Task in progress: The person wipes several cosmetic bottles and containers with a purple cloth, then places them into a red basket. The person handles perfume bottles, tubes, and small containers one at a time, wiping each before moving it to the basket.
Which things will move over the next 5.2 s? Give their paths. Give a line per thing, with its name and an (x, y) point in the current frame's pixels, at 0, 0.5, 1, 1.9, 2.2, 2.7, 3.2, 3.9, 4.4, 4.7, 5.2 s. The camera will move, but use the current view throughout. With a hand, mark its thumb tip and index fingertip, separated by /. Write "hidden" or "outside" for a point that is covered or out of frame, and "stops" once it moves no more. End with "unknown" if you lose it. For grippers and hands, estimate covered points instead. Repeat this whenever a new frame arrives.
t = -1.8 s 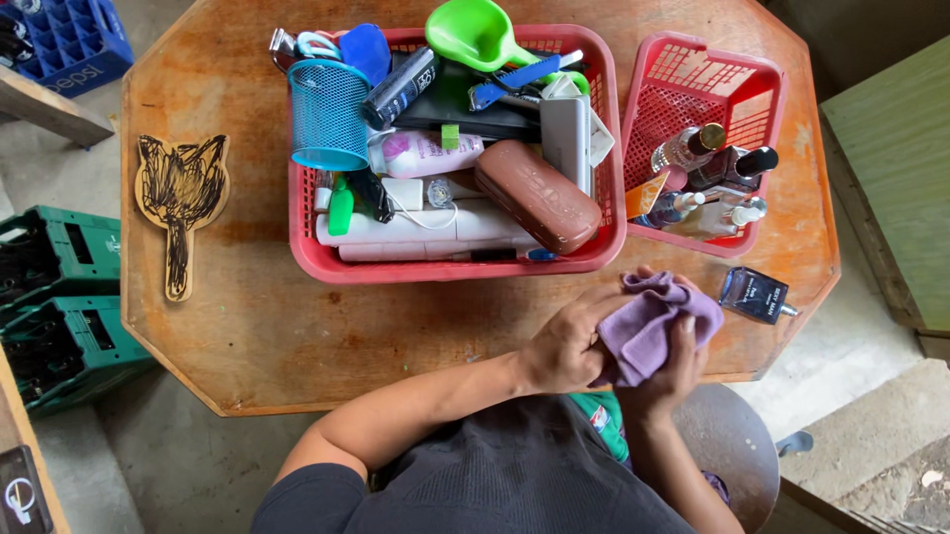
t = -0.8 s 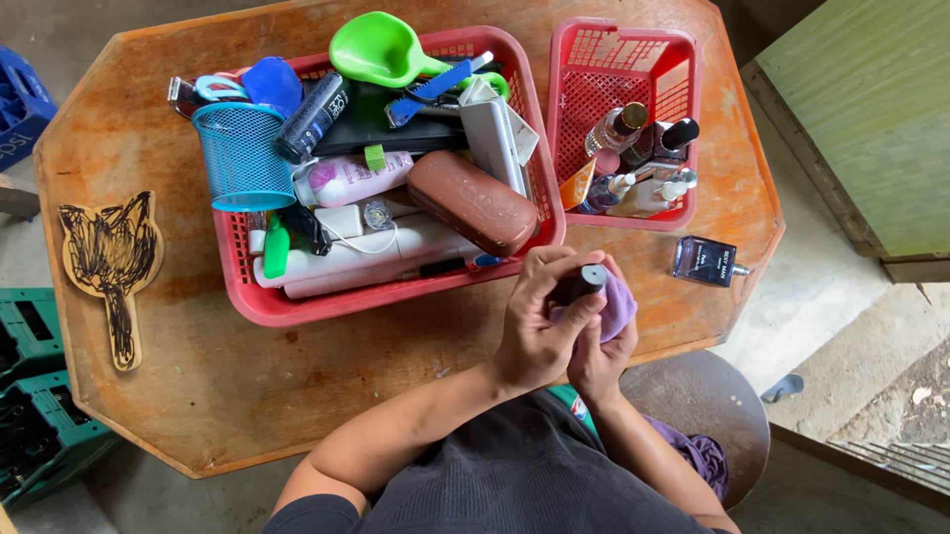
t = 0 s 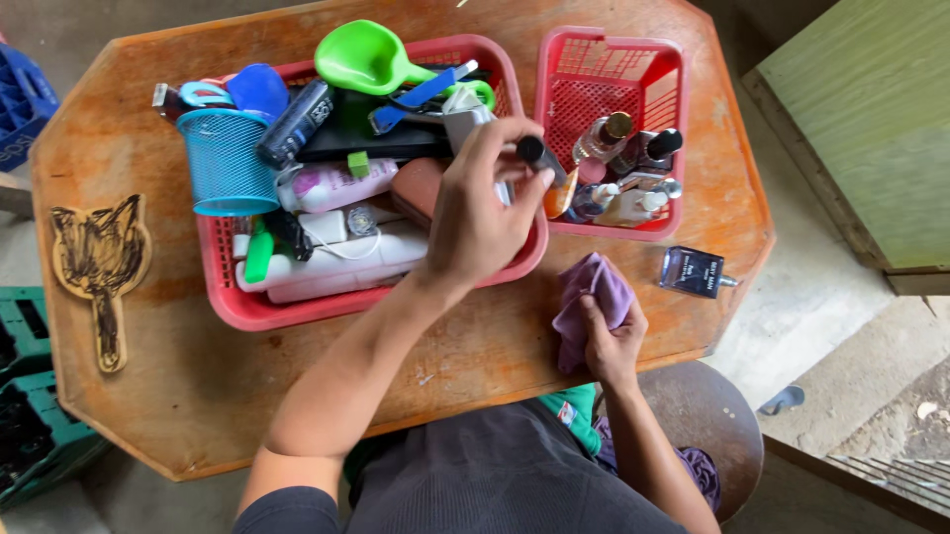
purple cloth: (591, 301) (594, 302) (595, 302) (575, 298) (564, 305) (561, 307) (628, 289) (600, 339) (579, 325) (596, 308) (596, 302)
slim dark bottle with black cap: (543, 160) (591, 155) (592, 151) (580, 158) stops
dark spray bottle with white lettering: (295, 123) (295, 123) (295, 123) (308, 107) (309, 130) (463, 253) (575, 309) (576, 307) (587, 223) (585, 48) (595, 103)
left hand: (548, 171)/(535, 130) (584, 161)/(601, 135) (571, 165)/(602, 113) (319, 138)/(278, 89) (311, 157)/(280, 126) (452, 295)/(425, 257) (532, 332)/(542, 302) (562, 344)/(565, 292) (607, 266)/(584, 209) (611, 79)/(589, 28) (582, 124)/(593, 93)
right hand: (583, 297)/(600, 264) (588, 297)/(605, 262) (589, 297)/(606, 262) (572, 306)/(600, 274) (565, 311)/(591, 281) (557, 338)/(590, 281) (646, 299)/(610, 262) (598, 349)/(591, 292) (568, 318)/(569, 303) (601, 305)/(603, 290) (599, 299)/(600, 283)

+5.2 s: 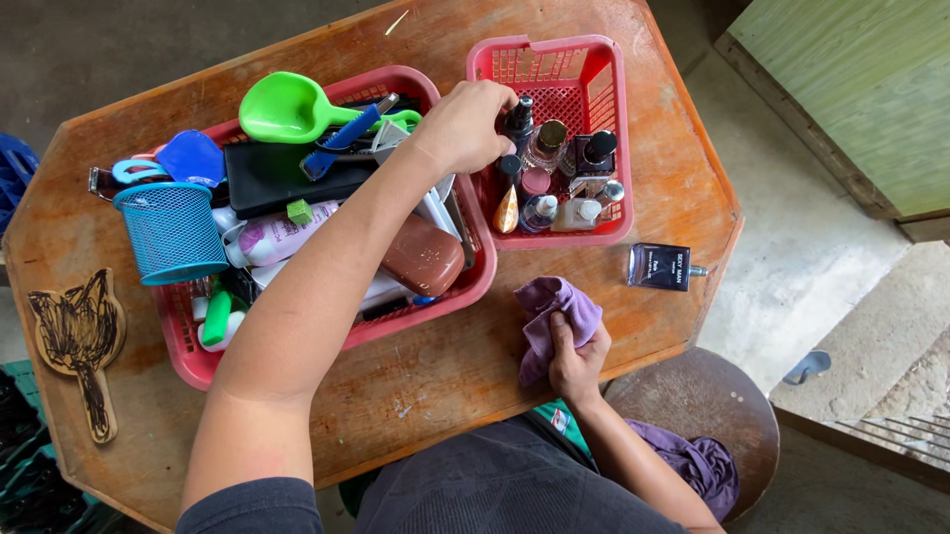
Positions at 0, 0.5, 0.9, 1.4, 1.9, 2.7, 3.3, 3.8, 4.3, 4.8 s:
purple cloth: (555, 319) (555, 321) (534, 341) (505, 351) (488, 354) (493, 322) (496, 337) (489, 341) (491, 339) (472, 352)
dark spray bottle with white lettering: (518, 125) (511, 148) stops
green highlighter: (217, 314) (217, 314) (217, 314) (214, 315) (202, 320) (459, 338) (378, 363) (381, 350) stops
left hand: (506, 148)/(513, 117) (458, 187)/(475, 130) (146, 294)/(137, 289) (230, 333)/(203, 314) (166, 347)/(169, 328) (425, 388)/(422, 356) (344, 397)/(341, 382) (368, 375)/(357, 372) (430, 338)/(409, 316) (442, 370)/(433, 353)
right hand: (557, 316)/(557, 299) (556, 317)/(559, 300) (533, 339)/(532, 322) (502, 352)/(503, 331) (485, 356)/(481, 330) (502, 332)/(477, 296) (501, 340)/(493, 317) (492, 339)/(484, 319) (492, 337)/(486, 318) (466, 379)/(471, 333)

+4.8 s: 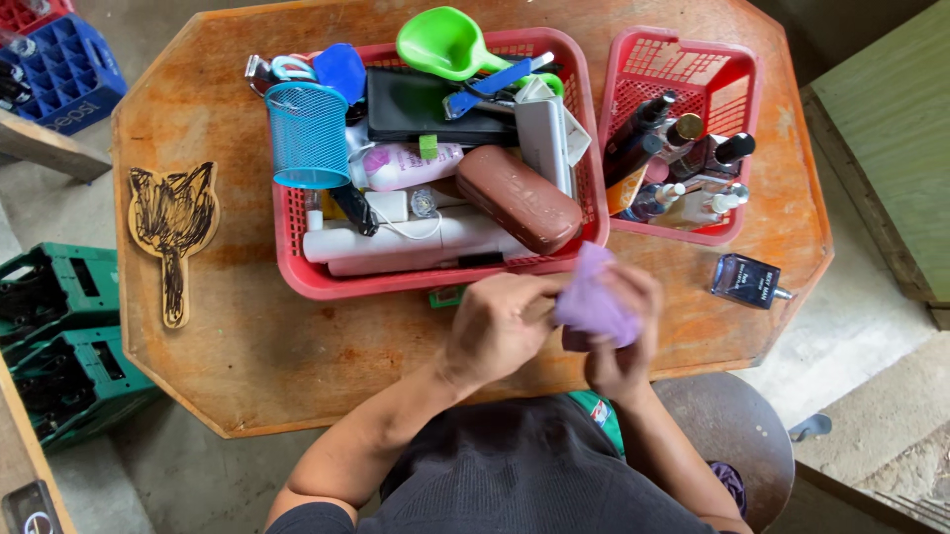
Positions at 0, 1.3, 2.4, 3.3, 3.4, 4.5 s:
purple cloth: (597, 301) (668, 297) (655, 295) (632, 296) stops
left hand: (566, 312)/(564, 292) (721, 135)/(710, 142) (615, 215)/(612, 205) (316, 215)/(310, 231) (316, 213)/(309, 216) (331, 219)/(310, 226)
right hand: (591, 323)/(593, 285) (669, 287)/(663, 277) (658, 284)/(652, 273) (633, 280)/(636, 272) (633, 279)/(636, 270) (628, 280)/(628, 272)

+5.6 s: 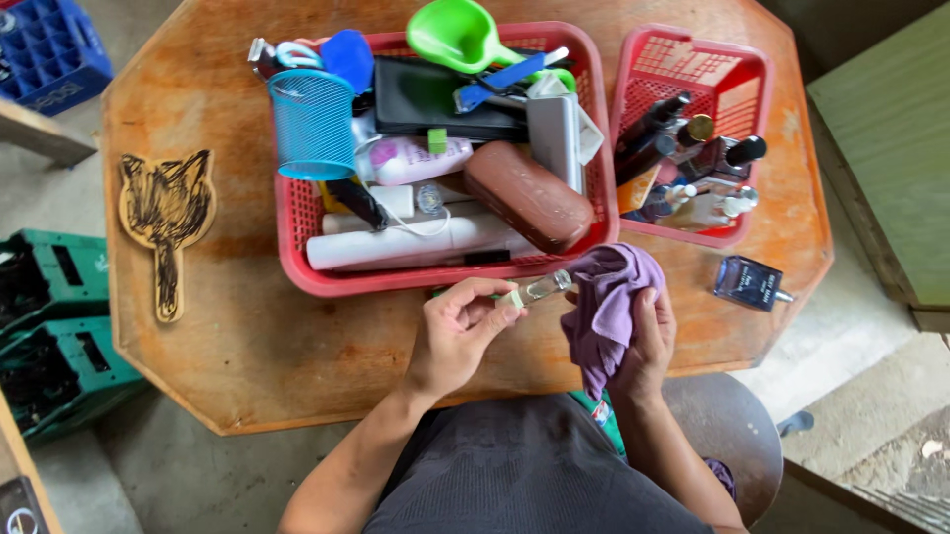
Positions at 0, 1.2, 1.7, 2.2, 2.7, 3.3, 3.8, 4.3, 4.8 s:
purple cloth: (609, 304) (598, 312) (600, 336) (610, 317) (589, 324) (610, 312) (607, 318) (579, 319) (621, 325)
small clear vial with white cap: (534, 289) (551, 296) (562, 310) (532, 291) (558, 312) (550, 310) (583, 318) (538, 280) (561, 279)
left hand: (514, 311)/(514, 289) (554, 308)/(560, 284) (552, 314)/(563, 288) (527, 300)/(527, 261) (567, 329)/(564, 300) (557, 318)/(571, 290) (577, 327)/(589, 299) (553, 300)/(548, 256) (557, 287)/(555, 240)
right hand: (647, 297)/(621, 270) (618, 304)/(602, 278) (596, 313)/(590, 286) (636, 292)/(606, 276) (598, 318)/(601, 294) (641, 293)/(627, 275) (618, 283)/(607, 279) (587, 323)/(596, 281) (638, 347)/(643, 292)

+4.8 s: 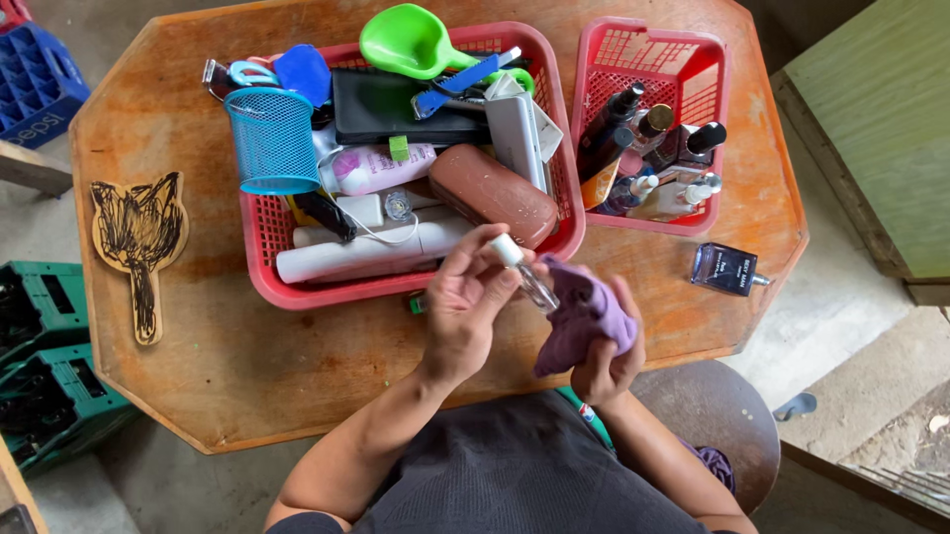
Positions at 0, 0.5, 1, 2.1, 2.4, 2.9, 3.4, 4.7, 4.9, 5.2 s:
purple cloth: (583, 313) (602, 299) (610, 286) (607, 283) (601, 282) (585, 283) (608, 287) (692, 284) (721, 289) (703, 297)
small clear vial with white cap: (524, 273) (568, 276) (598, 115) (593, 159) stops
blue mesh pen cup: (273, 141) (273, 141) (273, 141) (273, 141) (273, 141) (263, 133) (509, 292) (639, 272) (646, 267) (656, 286)
left hand: (512, 281)/(507, 234) (573, 287)/(563, 254) (628, 107)/(634, 88) (575, 209)/(578, 186) (457, 241)/(451, 231) (304, 163)/(208, 138) (491, 349)/(487, 264) (621, 291)/(629, 231) (626, 303)/(635, 233) (656, 327)/(660, 247)
right hand: (600, 334)/(603, 279) (612, 289)/(610, 262) (628, 276)/(623, 253) (624, 271)/(620, 253) (606, 274)/(612, 258) (588, 271)/(595, 259) (617, 271)/(617, 258) (700, 273)/(722, 249) (761, 274)/(767, 254) (727, 285)/(701, 276)

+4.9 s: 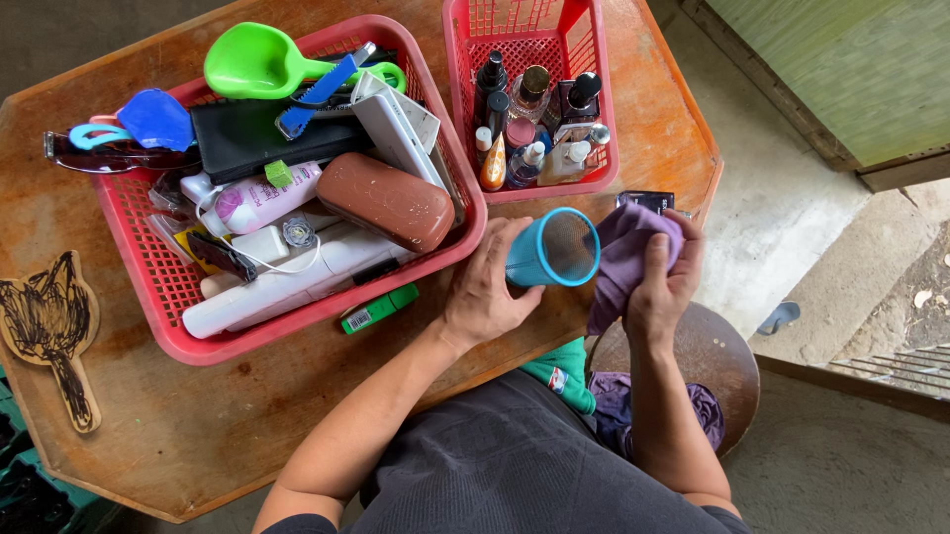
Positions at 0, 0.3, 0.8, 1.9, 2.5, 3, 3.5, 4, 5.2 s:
purple cloth: (628, 255) (617, 265) (647, 263) (626, 302) (461, 316) (469, 310) (410, 309) (484, 309) (503, 316)
blue mesh pen cup: (552, 249) (568, 265) (570, 248) (587, 237) (573, 241) stops
black folding knife: (223, 257) (223, 257) (223, 257) (223, 257) (223, 257) (216, 271) (334, 280) (452, 290) (461, 1)
left hand: (541, 289)/(526, 219) (569, 309)/(553, 228) (539, 244)/(589, 259) (568, 288)/(537, 209) (261, 300)/(265, 271) (205, 279)/(182, 268) (416, 320)/(405, 295) (427, 306)/(416, 284) outside
right hand: (660, 232)/(665, 210) (635, 249)/(614, 243) (706, 256)/(678, 239) (661, 299)/(650, 281) (457, 311)/(464, 286) (467, 301)/(474, 276) (426, 323)/(422, 285) (475, 310)/(470, 276) (498, 298)/(492, 279)

